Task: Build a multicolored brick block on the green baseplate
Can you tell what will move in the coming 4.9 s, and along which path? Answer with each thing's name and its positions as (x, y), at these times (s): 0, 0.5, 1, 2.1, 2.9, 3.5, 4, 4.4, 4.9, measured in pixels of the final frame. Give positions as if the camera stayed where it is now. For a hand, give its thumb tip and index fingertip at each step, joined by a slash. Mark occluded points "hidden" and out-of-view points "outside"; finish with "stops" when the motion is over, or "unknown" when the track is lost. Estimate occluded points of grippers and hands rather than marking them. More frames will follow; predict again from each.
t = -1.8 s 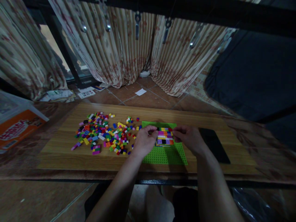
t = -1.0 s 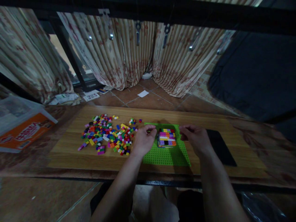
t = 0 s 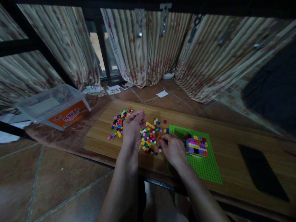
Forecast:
small blue brick: hidden hidden (167, 131) (216, 145) (210, 148) (208, 143) (209, 145) (209, 147) (207, 146)
left hand: (145, 113)/(144, 112) (141, 112)/(140, 112) (168, 125)/(167, 128) (182, 130)/(180, 130) (186, 134)/(183, 135) (186, 134)/(184, 135) (185, 133)/(183, 135) stops
right hand: (162, 140)/(160, 140) (160, 131)/(157, 128) (168, 131)/(167, 131) (216, 146)/(212, 144) (209, 148)/(209, 146) (208, 143)/(207, 147) (209, 147)/(208, 147) (207, 147)/(206, 146) (207, 147)/(207, 143)

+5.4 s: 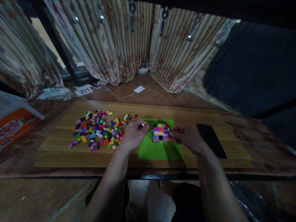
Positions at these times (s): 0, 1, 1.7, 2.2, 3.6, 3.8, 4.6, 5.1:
small blue brick: (169, 133) (167, 132) (166, 132) (166, 131) (168, 128) (156, 130) stops
left hand: (149, 126)/(150, 127) (152, 129)/(153, 130) (152, 129)/(153, 131) (152, 129)/(153, 132) (149, 131)/(151, 130) (149, 130)/(151, 131) (154, 128)/(152, 135) (154, 128)/(152, 134)
right hand: (168, 134)/(170, 133) (164, 132)/(168, 134) (164, 132)/(168, 134) (165, 132)/(167, 134) (169, 129)/(168, 128) (159, 131)/(155, 131) (157, 130)/(154, 131) (159, 129)/(157, 129)

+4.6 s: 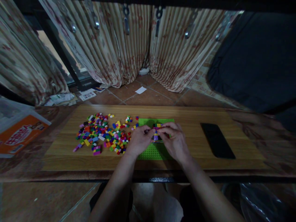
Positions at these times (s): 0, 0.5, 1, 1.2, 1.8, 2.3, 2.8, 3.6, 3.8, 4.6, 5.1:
small white brick: hidden hidden hidden hidden hidden (151, 129) (145, 128) (145, 129) (145, 129) (152, 127) (157, 129)
small lime green brick: hidden hidden hidden hidden (152, 127) (156, 132) (166, 130) (163, 129) hidden hidden hidden
small dark green brick: hidden hidden hidden hidden hidden hidden hidden hidden hidden (154, 127) (160, 130)
left hand: (155, 130)/(153, 137) (155, 130)/(154, 135) (155, 130)/(154, 135) (155, 130)/(154, 134) (154, 127)/(154, 125) (156, 131)/(156, 131) (149, 130)/(151, 130) (149, 131)/(152, 131) (149, 131)/(152, 131) (154, 130)/(156, 125) (159, 133)/(159, 130)
right hand: (159, 131)/(156, 133) (160, 131)/(158, 130) (158, 130)/(159, 125) (158, 130)/(159, 126) (163, 128)/(160, 125) (160, 133)/(157, 134) (168, 131)/(165, 129) (163, 130)/(163, 126) unknown

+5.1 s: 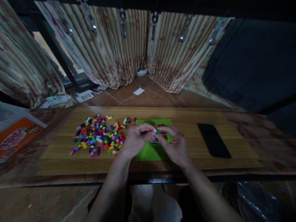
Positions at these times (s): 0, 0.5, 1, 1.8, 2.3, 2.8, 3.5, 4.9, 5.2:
small white brick: (154, 130) (148, 125) (147, 125) (142, 124) (142, 124) (143, 125) (157, 131) (162, 132) (162, 133)
small dark green brick: (158, 131) (176, 126) (169, 129) (162, 130) (164, 131) (161, 130) hidden hidden hidden
left hand: (157, 134)/(157, 131) (153, 127)/(151, 127) (151, 127)/(149, 127) (147, 126)/(145, 126) (146, 126)/(144, 126) (147, 126)/(145, 127) (158, 133)/(160, 132) (152, 131)/(150, 129) (152, 131)/(150, 129)
right hand: (156, 136)/(156, 131) (174, 128)/(175, 126) (170, 131)/(168, 130) (163, 133)/(164, 131) (165, 133)/(163, 133) (164, 134)/(161, 134) (163, 136)/(160, 130) (163, 133)/(160, 132) (160, 134)/(162, 132)

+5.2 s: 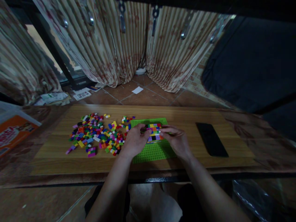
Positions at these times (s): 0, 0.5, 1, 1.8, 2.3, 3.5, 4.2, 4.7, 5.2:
green baseplate: (152, 145) (152, 145) (156, 143) (153, 144) (153, 144) (160, 144) stops
multicolored brick block: (154, 133) (154, 133) (157, 132) (159, 133) (159, 133) (162, 133) stops
small yellow brick: hidden hidden hidden (130, 147) (138, 136) (170, 133) (169, 133) (170, 131) hidden
left hand: (151, 130)/(149, 128) (151, 130)/(150, 130) (153, 129)/(153, 127) (114, 118)/(115, 115) (125, 122)/(127, 121) (157, 134)/(157, 134) (157, 135)/(157, 135) (157, 134)/(158, 134) (150, 133)/(152, 128)
right hand: (159, 133)/(160, 131) (160, 133)/(161, 128) (167, 128)/(168, 126) (131, 149)/(126, 144) (139, 139)/(136, 137) (169, 135)/(170, 134) (167, 135)/(170, 134) (173, 127)/(171, 131) (183, 122)/(182, 120)

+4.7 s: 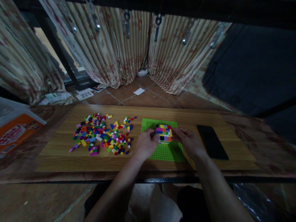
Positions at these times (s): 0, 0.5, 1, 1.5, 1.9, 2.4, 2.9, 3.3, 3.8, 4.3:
small red brick: hidden hidden hidden hidden hidden (131, 127) (144, 127) (151, 128) (147, 126) (148, 126)
small white brick: hidden hidden hidden hidden hidden (129, 130) (142, 129) (149, 130) (145, 128) (147, 128)
left hand: (158, 135)/(158, 135) (151, 133)/(153, 129) (106, 118)/(106, 116) (106, 120)/(106, 118) (108, 120)/(108, 117) (128, 126)/(129, 127) (145, 132)/(147, 134) (154, 133)/(155, 133) (149, 131)/(149, 133) (150, 131)/(150, 133)
right hand: (173, 128)/(171, 132) (184, 124)/(182, 121) (125, 147)/(119, 146) (124, 145)/(123, 147) (123, 145)/(122, 138) (129, 133)/(133, 127) (146, 130)/(145, 128) (153, 130)/(151, 132) (169, 126)/(168, 127) (171, 134)/(170, 134)

